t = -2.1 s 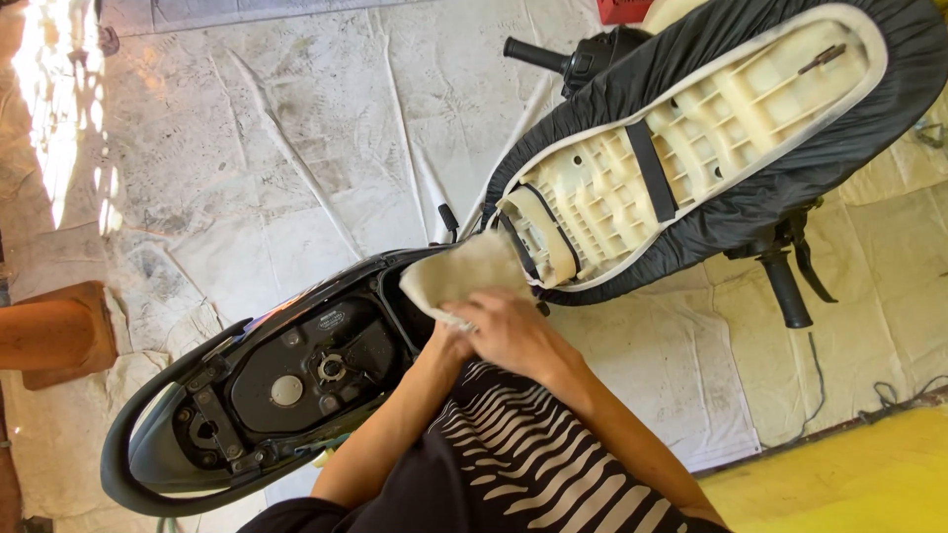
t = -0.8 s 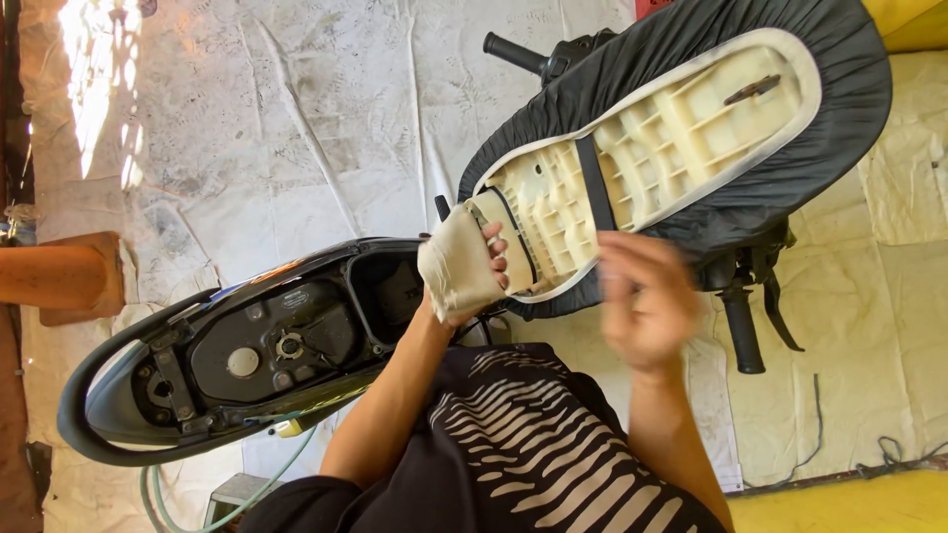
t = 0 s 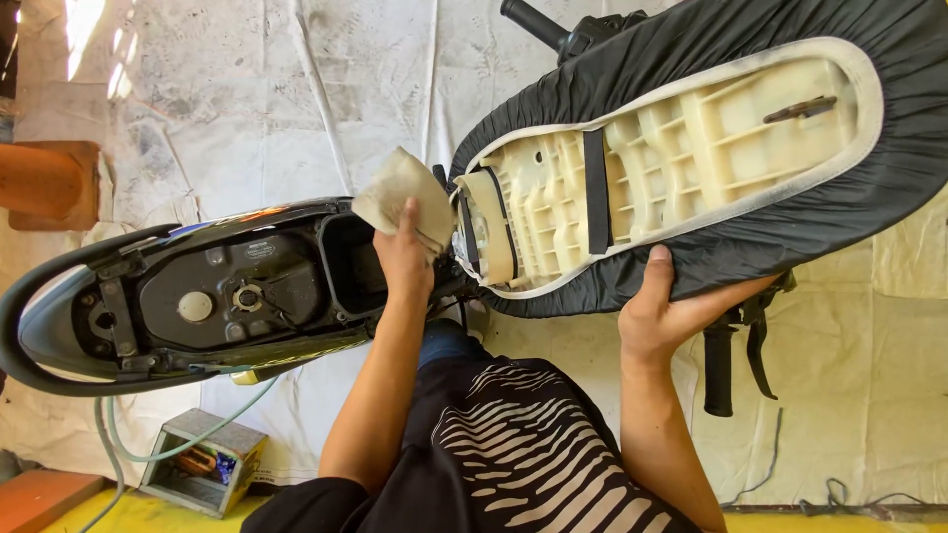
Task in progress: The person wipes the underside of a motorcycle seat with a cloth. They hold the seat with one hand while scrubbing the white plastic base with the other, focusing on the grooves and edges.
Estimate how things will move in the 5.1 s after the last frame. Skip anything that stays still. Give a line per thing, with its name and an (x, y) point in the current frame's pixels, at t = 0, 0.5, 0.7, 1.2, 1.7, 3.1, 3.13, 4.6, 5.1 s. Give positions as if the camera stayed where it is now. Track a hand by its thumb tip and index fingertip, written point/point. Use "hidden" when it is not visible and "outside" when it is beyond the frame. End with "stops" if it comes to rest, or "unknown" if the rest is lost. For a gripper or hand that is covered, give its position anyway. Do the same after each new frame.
beige cleaning cloth: (406, 201) (498, 255) (456, 215) (520, 193) (549, 172) (535, 232) (534, 232) (523, 269) (463, 236)
black motorcycle seat with white plastic base: (690, 163) (697, 154) (683, 158) (678, 163) (684, 157) (674, 159) (671, 160) (685, 157) (679, 133)
left hand: (409, 204)/(407, 199) (485, 275)/(497, 248) (448, 225)/(452, 208) (505, 215)/(520, 189) (558, 202)/(552, 157) (530, 250)/(541, 217) (531, 250)/(542, 217) (537, 286)/(525, 274) (477, 252)/(465, 218)
right hand: (666, 258)/(774, 244) (664, 239)/(790, 251) (661, 241)/(787, 245) (666, 244)/(789, 248) (673, 247)/(796, 249) (664, 245)/(793, 243) (663, 245)/(791, 242) (655, 244)/(772, 250) (655, 242)/(768, 229)

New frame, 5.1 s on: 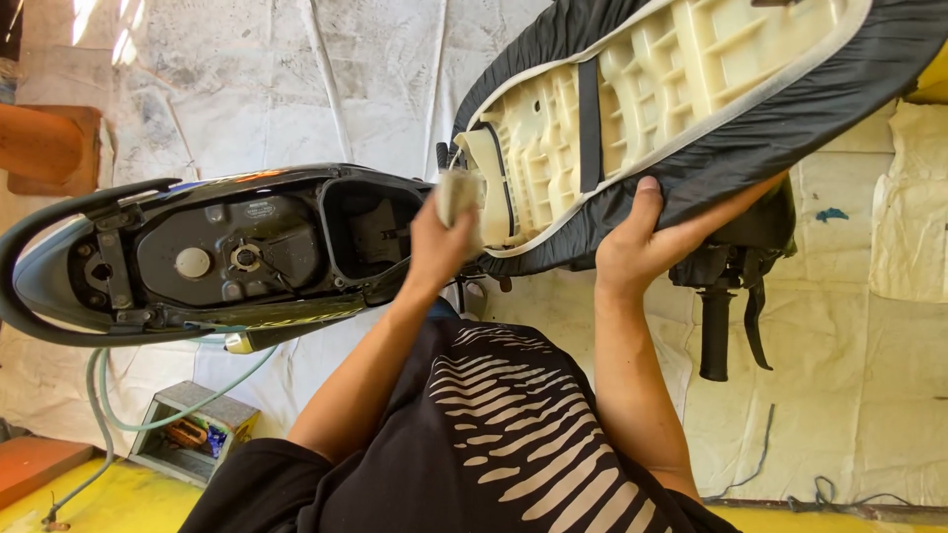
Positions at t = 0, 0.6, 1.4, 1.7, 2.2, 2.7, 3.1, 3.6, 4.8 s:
beige cleaning cloth: (459, 197) (504, 217) (503, 207) (478, 167) (498, 187) (499, 219) (500, 217) (498, 203) (509, 175)
black motorcycle seat with white plastic base: (678, 89) (677, 98) (676, 102) (674, 104) (670, 108) (674, 111) (669, 92) (674, 106) (673, 115)
left hand: (473, 213)/(462, 180) (507, 234)/(507, 206) (511, 216)/(497, 212) (487, 192)/(481, 185) (500, 198)/(490, 191) (505, 230)/(497, 218) (507, 225)/(500, 215) (509, 215)/(501, 211) (514, 190)/(508, 176)
right hand: (650, 194)/(763, 172) (654, 199)/(756, 189) (650, 191)/(761, 188) (646, 206)/(750, 194) (646, 210)/(744, 199) (648, 210)/(743, 204) (654, 190)/(747, 183) (654, 200)/(747, 198) (652, 214)/(743, 205)

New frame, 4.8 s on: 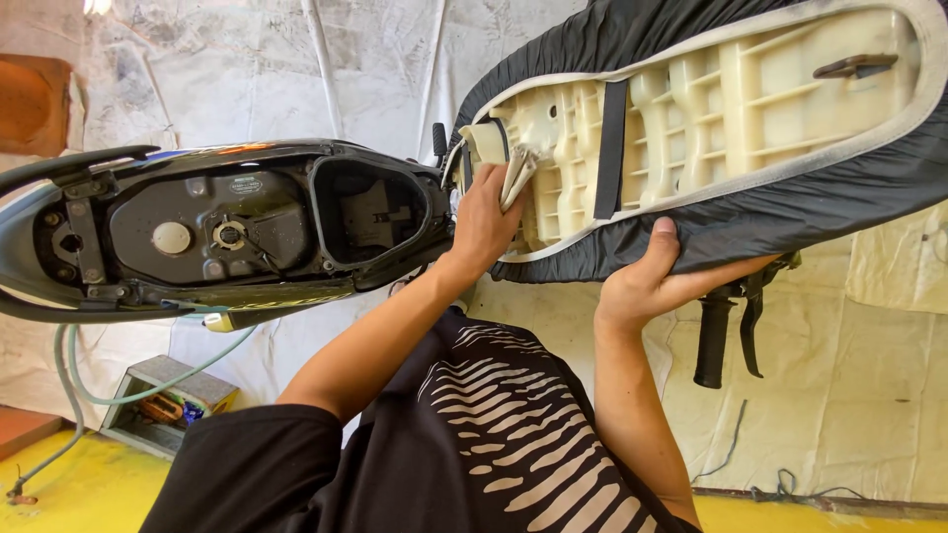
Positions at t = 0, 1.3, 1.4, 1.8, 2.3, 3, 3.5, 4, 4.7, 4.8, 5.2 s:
beige cleaning cloth: (518, 175) (452, 201) (445, 168) (470, 198) (470, 182) (553, 139) (510, 176) (577, 124) (582, 120) (593, 121) (591, 125)
left hand: (523, 191)/(518, 176) (453, 195)/(444, 191) (459, 179)/(451, 180) (483, 206)/(475, 209) (477, 160)/(471, 169) (559, 161)/(549, 123) (518, 163)/(521, 177) (584, 122)/(583, 114) (593, 131)/(587, 118) (605, 131)/(592, 122) (591, 151)/(595, 119)
right hand: (673, 232)/(776, 234) (676, 218)/(795, 234) (675, 219)/(795, 235) (674, 221)/(796, 237) (675, 226)/(795, 239) (680, 224)/(796, 233) (682, 222)/(803, 231) (683, 224)/(805, 231) (682, 224)/(804, 231) (684, 224)/(804, 231) (688, 228)/(802, 239)

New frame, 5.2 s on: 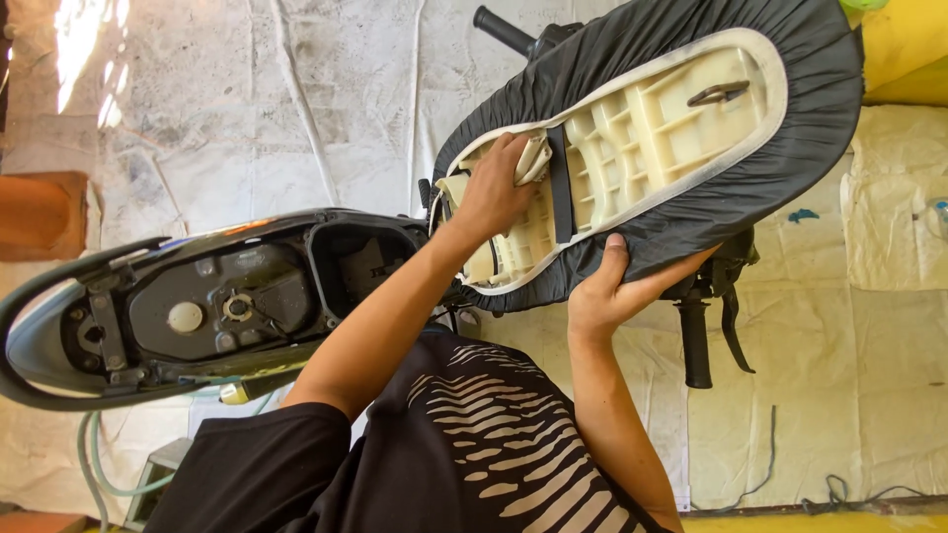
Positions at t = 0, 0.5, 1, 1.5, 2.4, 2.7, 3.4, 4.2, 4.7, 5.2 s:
beige cleaning cloth: (532, 158) (504, 160) (523, 206) (475, 223) (532, 214) (537, 216) (533, 198) (538, 197) (534, 201) (525, 233)
black motorcycle seat with white plastic base: (631, 155) (635, 148) (630, 153) (635, 144) (613, 134) stops
left hand: (537, 180)/(535, 153) (524, 175)/(522, 165) (521, 206)/(542, 186) (479, 238)/(479, 238) (547, 224)/(567, 206) (546, 238)/(569, 201) (549, 219)/(554, 205) (547, 214)/(554, 195) (555, 216)/(561, 209) (552, 210)/(554, 192)
right hand: (622, 233)/(714, 228) (623, 222)/(714, 220) (620, 225)/(702, 228) (629, 220)/(696, 228) (567, 222)/(579, 184) (569, 222)/(583, 181) (564, 218)/(579, 178) (561, 212)/(570, 205) (562, 214)/(570, 211) (562, 206)/(570, 205)

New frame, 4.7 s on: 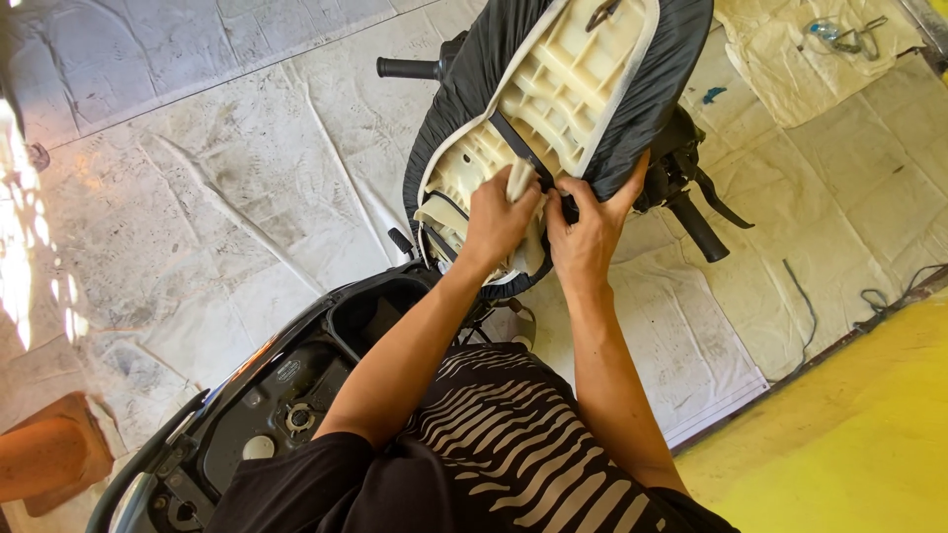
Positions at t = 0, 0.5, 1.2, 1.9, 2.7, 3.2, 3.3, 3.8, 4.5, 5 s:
beige cleaning cloth: (521, 190) (526, 218) (473, 115) (502, 66) (557, 175) (633, 82) (626, 86) (610, 83) (528, 157) (466, 102)
black motorcycle seat with white plastic base: (554, 108) (557, 103) (558, 117) (574, 129) (604, 122) (599, 119) (599, 120) (586, 114) (574, 102) (572, 102)
left hand: (545, 192)/(544, 185) (541, 188)/(530, 176) (504, 151)/(525, 138) (552, 47)/(512, 8) (567, 189)/(572, 149) (654, 95)/(637, 27) (636, 97)/(621, 50) (610, 84)/(602, 55) (539, 167)/(538, 153) (516, 108)/(481, 95)
right hand: (550, 188)/(556, 182) (546, 181)/(553, 177) (573, 183)/(679, 137) (690, 150)/(645, 95) (687, 80)/outside (680, 85)/outside (676, 83)/outside (670, 81)/outside (660, 53)/outside (659, 56)/(726, 3)

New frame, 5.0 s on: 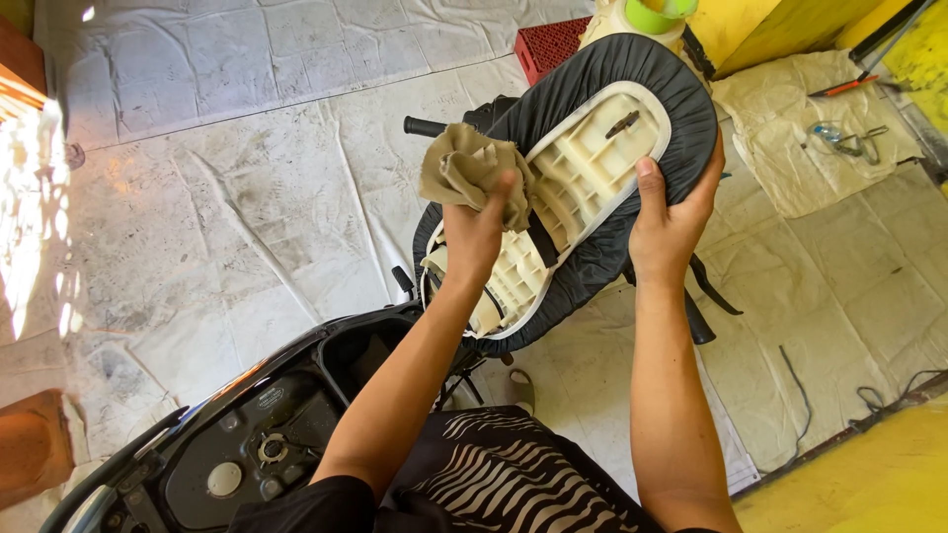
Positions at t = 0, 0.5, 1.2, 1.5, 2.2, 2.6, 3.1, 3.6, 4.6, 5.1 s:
beige cleaning cloth: (471, 173) (558, 199) (542, 205) (587, 248) (517, 273) (482, 295) (504, 276) (510, 238) (497, 264) (506, 303)
left hand: (515, 184)/(486, 167) (527, 223)/(530, 166) (545, 205)/(540, 183) (556, 245)/(589, 193) (529, 283)/(501, 238) (472, 306)/(482, 273) (499, 278)/(491, 249) (511, 249)/(510, 219) (493, 281)/(487, 266) (500, 325)/(491, 266)
right hand: (646, 157)/(706, 120) (639, 156)/(701, 120) (654, 160)/(715, 125) (653, 165)/(714, 132) (655, 169)/(708, 134) (647, 170)/(698, 134) (659, 170)/(703, 137) (652, 167)/(702, 134) (654, 167)/(702, 137) (643, 198)/(690, 165)

